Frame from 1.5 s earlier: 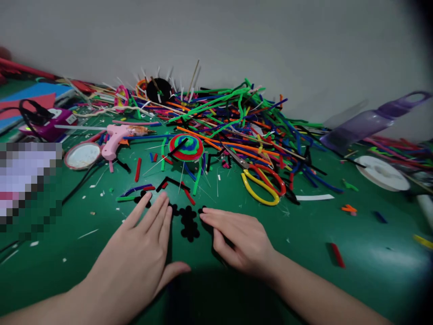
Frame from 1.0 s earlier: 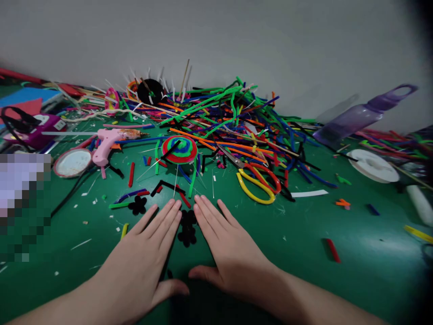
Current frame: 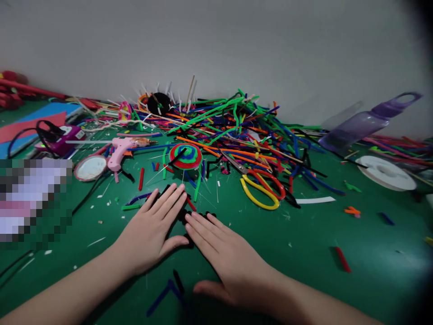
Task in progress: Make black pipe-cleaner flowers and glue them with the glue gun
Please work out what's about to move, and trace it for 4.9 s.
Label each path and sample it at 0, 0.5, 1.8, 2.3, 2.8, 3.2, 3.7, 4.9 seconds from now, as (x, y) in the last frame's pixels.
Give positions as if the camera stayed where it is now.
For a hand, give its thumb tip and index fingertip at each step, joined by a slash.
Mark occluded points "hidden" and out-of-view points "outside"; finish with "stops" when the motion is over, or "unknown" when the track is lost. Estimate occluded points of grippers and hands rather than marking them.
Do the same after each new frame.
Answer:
black pipe-cleaner flower: hidden hidden (202, 250) (201, 242) hidden hidden hidden (206, 241)
left hand: (189, 241)/(189, 197) (183, 229)/(196, 214) (177, 216)/(182, 214) (183, 227)/(186, 215) (185, 230)/(186, 214) (188, 232)/(187, 214) (185, 229)/(188, 216) (153, 192)/(154, 210)
right hand: (192, 293)/(183, 230) (214, 227)/(201, 223) (206, 242)/(201, 248) (204, 240)/(198, 239) (188, 295)/(191, 216) (189, 280)/(191, 218) (186, 295)/(187, 223) (213, 234)/(200, 229)

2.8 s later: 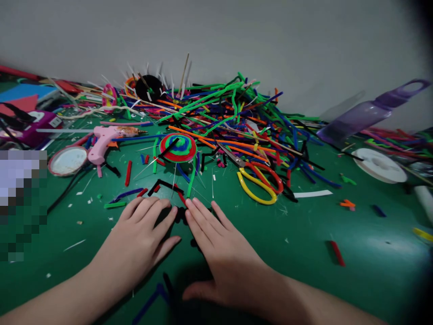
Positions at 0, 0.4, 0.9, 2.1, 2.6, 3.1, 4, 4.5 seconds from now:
black pipe-cleaner flower: (132, 206) (132, 206) (132, 206) (132, 206) (146, 215) (160, 223) hidden hidden
left hand: (175, 229)/(177, 211) (179, 232)/(178, 211) (175, 229)/(179, 213) (134, 190)/(137, 211) (164, 216)/(165, 224) (159, 207)/(159, 211) (164, 212)/(170, 214) (168, 209)/(165, 213)
right hand: (178, 300)/(183, 213) (180, 282)/(182, 216) (175, 300)/(178, 222) (206, 235)/(192, 230) (204, 232)/(189, 229) (177, 243)/(179, 238) (169, 215)/(169, 221) (170, 213)/(175, 222)

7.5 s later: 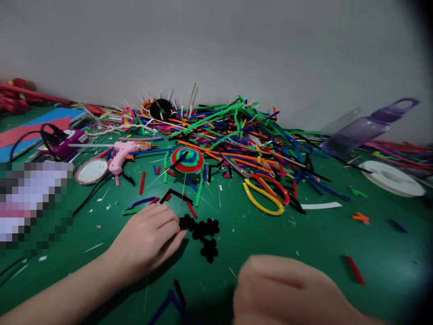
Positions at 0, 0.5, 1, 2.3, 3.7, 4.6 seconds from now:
red, green and blue spiral pipe-cleaner ornament: (187, 161) (187, 161) (187, 161) (187, 161) (187, 161) (200, 201)

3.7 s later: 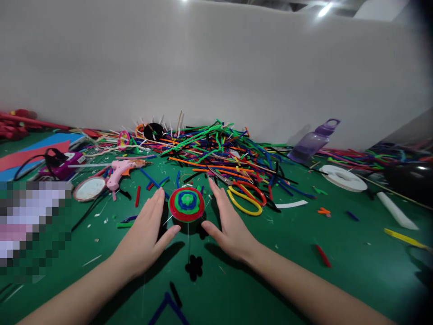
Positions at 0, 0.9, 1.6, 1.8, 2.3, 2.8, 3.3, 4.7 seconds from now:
left hand: (174, 223)/(164, 192) (176, 231)/(177, 196) (178, 226)/(171, 188) (162, 199)/(158, 176) (125, 168)/(117, 180) (123, 169)/(116, 180) (123, 169)/(115, 176) (122, 169)/(113, 177)
right hand: (202, 223)/(210, 182) (180, 222)/(188, 191) (182, 224)/(196, 183) (203, 205)/(202, 183) (211, 196)/(204, 201) (212, 193)/(206, 198) stops

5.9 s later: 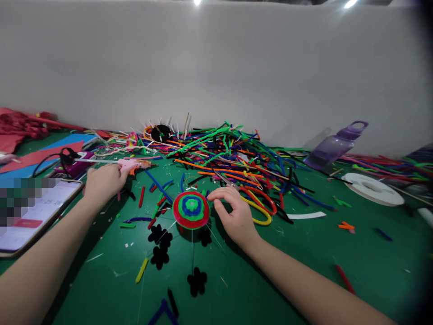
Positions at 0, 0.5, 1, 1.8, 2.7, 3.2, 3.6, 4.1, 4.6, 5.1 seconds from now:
pink glue gun: (127, 166) (121, 156) (124, 159) (149, 163) (139, 166) (138, 156) (141, 159) (142, 163) stops
left hand: (129, 168)/(119, 180) (121, 161)/(116, 171) (125, 162)/(122, 172) (150, 173)/(140, 167) (147, 182)/(135, 175) (145, 166)/(132, 166) (151, 165)/(137, 163) (151, 167)/(136, 164) (109, 169)/(102, 164) (107, 174)/(104, 167)
right hand: (216, 198)/(209, 204) (215, 198)/(209, 204) (215, 198)/(209, 204) (217, 196)/(210, 200) (236, 213)/(230, 210) (234, 203)/(233, 204) stops

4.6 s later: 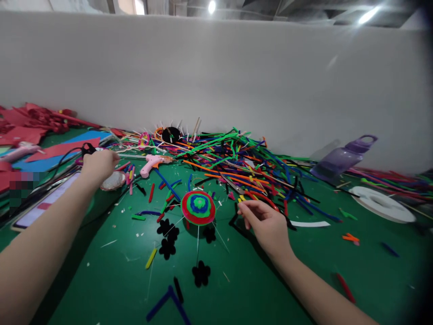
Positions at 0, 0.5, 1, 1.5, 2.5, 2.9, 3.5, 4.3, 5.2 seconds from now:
red, green and blue spiral pipe-cleaner ornament: (198, 207) (198, 207) (198, 207) (198, 207) (198, 207) (197, 206) (226, 146) (215, 157) (215, 157)
left hand: (123, 164)/(117, 160) (120, 169)/(117, 163) (136, 161)/(130, 161) (156, 161)/(148, 169) (144, 165)/(139, 167) (143, 166)/(142, 168) (148, 168)/(143, 168) (144, 165)/(143, 167) (143, 166)/(142, 167)
right hand: (238, 203)/(238, 206) (237, 204)/(238, 207) (237, 204)/(237, 207) (237, 204)/(237, 208) (198, 241)/(211, 195) (189, 222)/(198, 187) (209, 155)/(233, 132) (154, 214)/(159, 206) (179, 184)/(181, 176)

